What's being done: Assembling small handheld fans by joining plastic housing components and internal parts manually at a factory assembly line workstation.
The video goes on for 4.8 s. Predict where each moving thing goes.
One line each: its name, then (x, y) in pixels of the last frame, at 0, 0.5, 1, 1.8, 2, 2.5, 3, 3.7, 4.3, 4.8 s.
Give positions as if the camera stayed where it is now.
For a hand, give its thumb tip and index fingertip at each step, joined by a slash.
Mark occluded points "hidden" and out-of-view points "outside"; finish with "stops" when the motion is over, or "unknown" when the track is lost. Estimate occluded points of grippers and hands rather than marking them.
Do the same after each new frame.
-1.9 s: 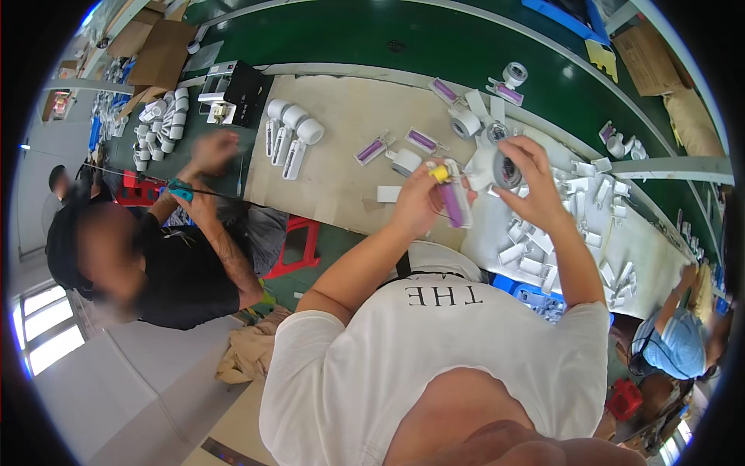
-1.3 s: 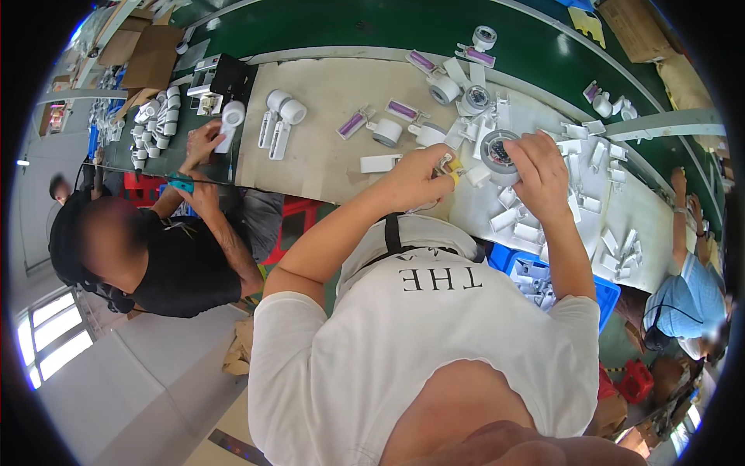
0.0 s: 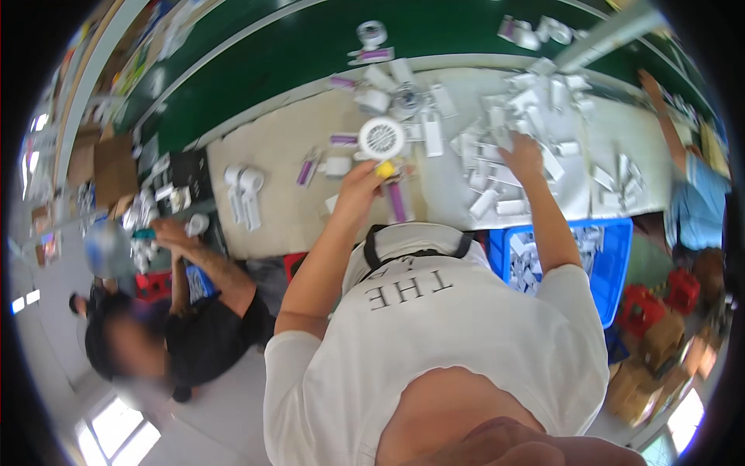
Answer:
white handheld fan: (385, 161) (359, 152) (348, 166) (301, 179) (264, 198) stops
white handheld fan: (372, 43) (372, 43) (372, 43) (372, 43) (331, 51) (313, 79) (376, 171) (406, 206) (404, 215) (367, 179)
white plastic handle cover: (508, 142) (408, 160) (379, 168) hidden hidden hidden hidden hidden hidden hidden
left hand: (387, 169)/(396, 164) (361, 155)/(364, 141) (356, 165)/(348, 148) (304, 188)/(300, 182) (273, 206)/(267, 204) (292, 133)/(309, 125) (360, 148)/(382, 145) (403, 210)/(393, 192) (402, 223)/(400, 214) (378, 173)/(395, 166)
right hand: (500, 147)/(513, 137) (423, 169)/(419, 134) (391, 179)/(377, 143) (353, 150)/(355, 145) (356, 73)/(359, 61) (327, 110)/(329, 95) (407, 177)/(406, 124) (462, 177)/(433, 159) (426, 213)/(401, 184) (494, 160)/(488, 138)

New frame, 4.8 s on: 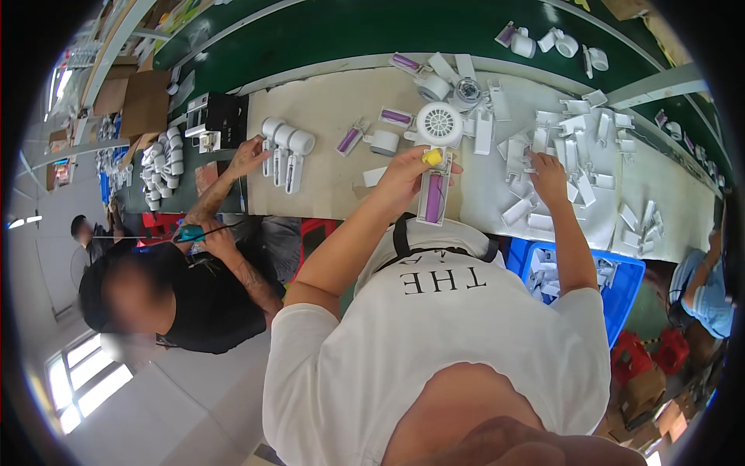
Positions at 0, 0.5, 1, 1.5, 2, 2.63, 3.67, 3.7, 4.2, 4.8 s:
white handheld fan: (438, 151) (443, 158) (436, 158) (439, 163) (413, 138) (410, 150) (309, 161) (311, 160) stops
white handheld fan: (517, 42) (517, 42) (517, 42) (517, 42) (517, 42) (517, 42) (453, 30) (454, 31) (387, 123) (417, 162)
white plastic handle cover: (537, 164) (493, 150) (483, 152) (480, 150) (466, 159) (434, 150) hidden hidden hidden hidden
left hand: (434, 153)/(449, 152) (443, 169)/(450, 156) (443, 169)/(446, 151) (444, 173)/(446, 155) (420, 146)/(421, 125) (420, 153)/(406, 134) (320, 170)/(308, 167) (320, 171)/(307, 166) (341, 113)/(381, 109) (400, 172)/(406, 150)
right hand: (533, 173)/(532, 151) (479, 164)/(476, 148) (469, 164)/(470, 143) (468, 168)/(466, 149) (465, 171)/(463, 125) (427, 163)/(434, 93) (449, 40)/(462, 28) (452, 40)/(464, 28) (420, 116)/(379, 91) (454, 161)/(405, 142)

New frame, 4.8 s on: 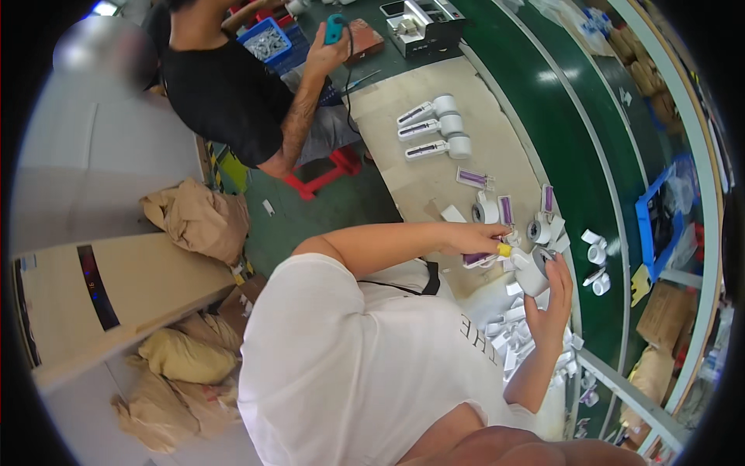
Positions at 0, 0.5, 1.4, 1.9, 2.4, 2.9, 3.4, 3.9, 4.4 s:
white handheld fan: (516, 264) (515, 270) (528, 308) (552, 246) (552, 232) (537, 246) (528, 259) (519, 236) (528, 225)
white plastic handle cover: hidden hidden hidden (500, 339) (545, 318) (540, 274) (524, 266) (507, 255) (511, 245)
left hand: (503, 255)/(511, 245) (496, 255)/(497, 259) (473, 290)/(478, 279) (518, 241)/(522, 247) (524, 227)/(529, 227) (513, 239)/(519, 239) (506, 251)/(514, 250) (498, 224)/(505, 222) (508, 219)/(514, 208)
right hand: (536, 295)/(549, 264) (532, 301)/(543, 276) (504, 310)/(513, 283) (494, 335)/(507, 337) (527, 320)/(545, 311) (522, 273)/(548, 264) (510, 270)/(529, 254) (501, 265)/(534, 246) (510, 252)/(542, 240)

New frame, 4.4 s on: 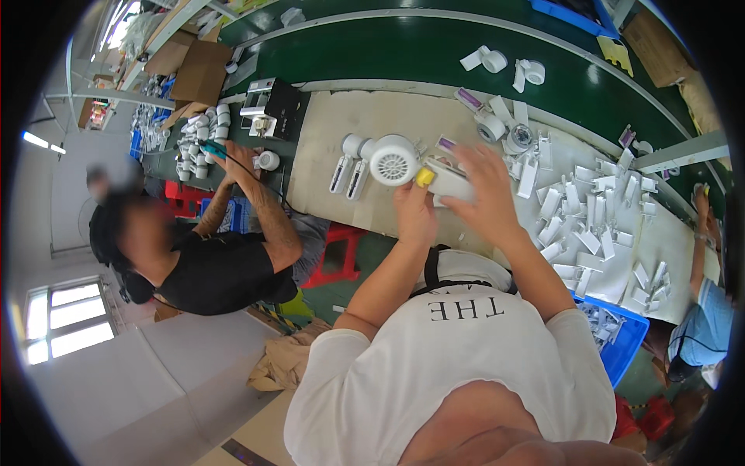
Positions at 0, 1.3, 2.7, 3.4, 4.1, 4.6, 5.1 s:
white handheld fan: (347, 158) (295, 132) (266, 160) hidden hidden hidden hidden
white handheld fan: (362, 167) (311, 128) stops
white handheld fan: (416, 171) (322, 137) stops
white handheld fan: (487, 59) (469, 67) (521, 184) (514, 203) (484, 183) (449, 173) (450, 179)
white plastic handle cover: hidden hidden hidden hidden (549, 192) (487, 191) (474, 192)
left hand: (426, 172)/(424, 158) (320, 150)/(314, 141) (498, 199)/(496, 189) (503, 218)/(503, 213) (483, 187)/(494, 189) (453, 177)/(458, 169) (454, 181)/(455, 172)
right hand: (456, 190)/(464, 153) (480, 73)/(476, 51) (559, 189)/(546, 175) (549, 192)/(536, 176) (552, 212)/(550, 195) (491, 196)/(494, 153) (464, 199)/(461, 158)

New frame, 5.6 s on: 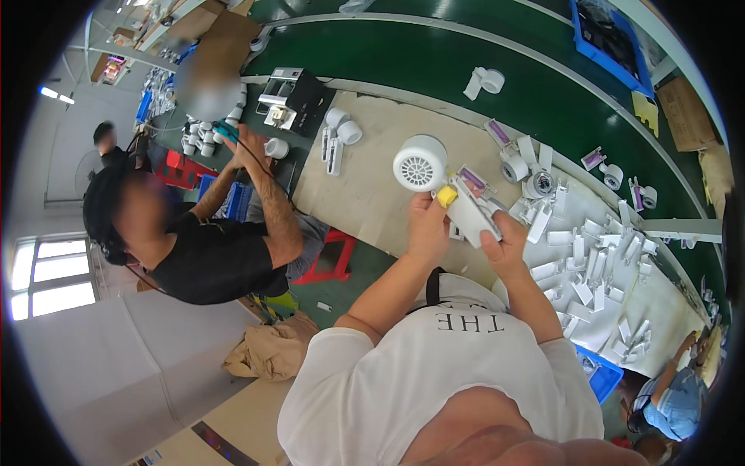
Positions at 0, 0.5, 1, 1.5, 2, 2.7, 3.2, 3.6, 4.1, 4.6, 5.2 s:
white handheld fan: (441, 186) (357, 159) stops
white handheld fan: (485, 82) (478, 83) (474, 146) (504, 229) (515, 259) (515, 233) (500, 213) (490, 228) (467, 227) (455, 203) (368, 161)
white handheld fan: (604, 169) (604, 169) (604, 169) (604, 169) (604, 169) (604, 169) (604, 169) (604, 169) (604, 169) (604, 169) (548, 135)
white plastic handle cover: hidden hidden hidden hidden hidden (545, 274) (536, 246) (512, 247) (492, 247) (469, 234) hidden
left hand: (446, 190)/(451, 177) (360, 170)/(350, 162) (428, 142)/(453, 144) (484, 233)/(492, 226) (494, 268)/(490, 251) (510, 236)/(518, 239) (496, 216)/(502, 213) (486, 231)/(491, 219) (478, 230)/(477, 209) (459, 209)/(459, 193) (366, 169)/(358, 156)
right hand: (476, 233)/(488, 231) (486, 96)/(495, 72) (499, 148)/(485, 122) (544, 221)/(532, 204) (539, 274)/(534, 236) (545, 265)/(571, 262) (531, 253)/(544, 226) (505, 261)/(516, 226) (506, 256)/(509, 243) (470, 246)/(477, 245) (543, 145)/(543, 128)

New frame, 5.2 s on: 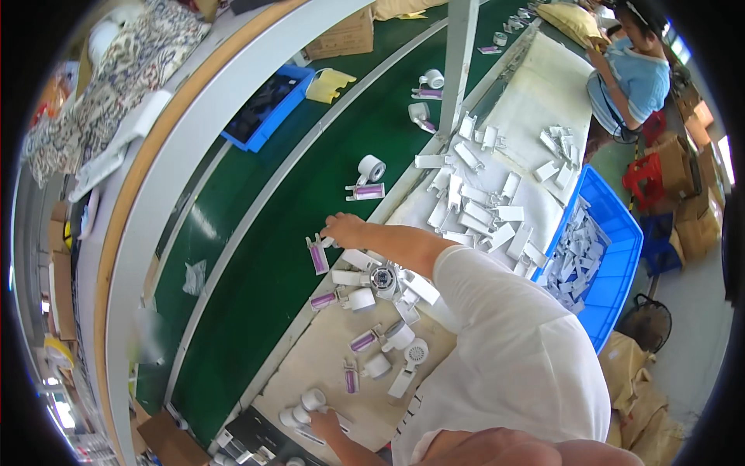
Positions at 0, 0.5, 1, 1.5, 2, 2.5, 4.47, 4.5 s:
white handheld fan: (328, 243) (436, 392) (477, 411) (478, 427) (465, 428) (469, 412) outside outside
left hand: (327, 413)/(314, 414) (345, 366)/(364, 347) (406, 367)/(413, 352) (449, 378)/(439, 366) (448, 383)/(437, 371) (460, 372)/(447, 359) (391, 402)/(374, 390) (388, 404)/(371, 392)
right hand: (339, 247)/(322, 241) (409, 338)/(386, 357) (469, 314)/(429, 314) (477, 315)/(467, 328) (477, 318)/(457, 330) (471, 344)/(433, 336) (428, 378)/(429, 365) (430, 385)/(431, 367)

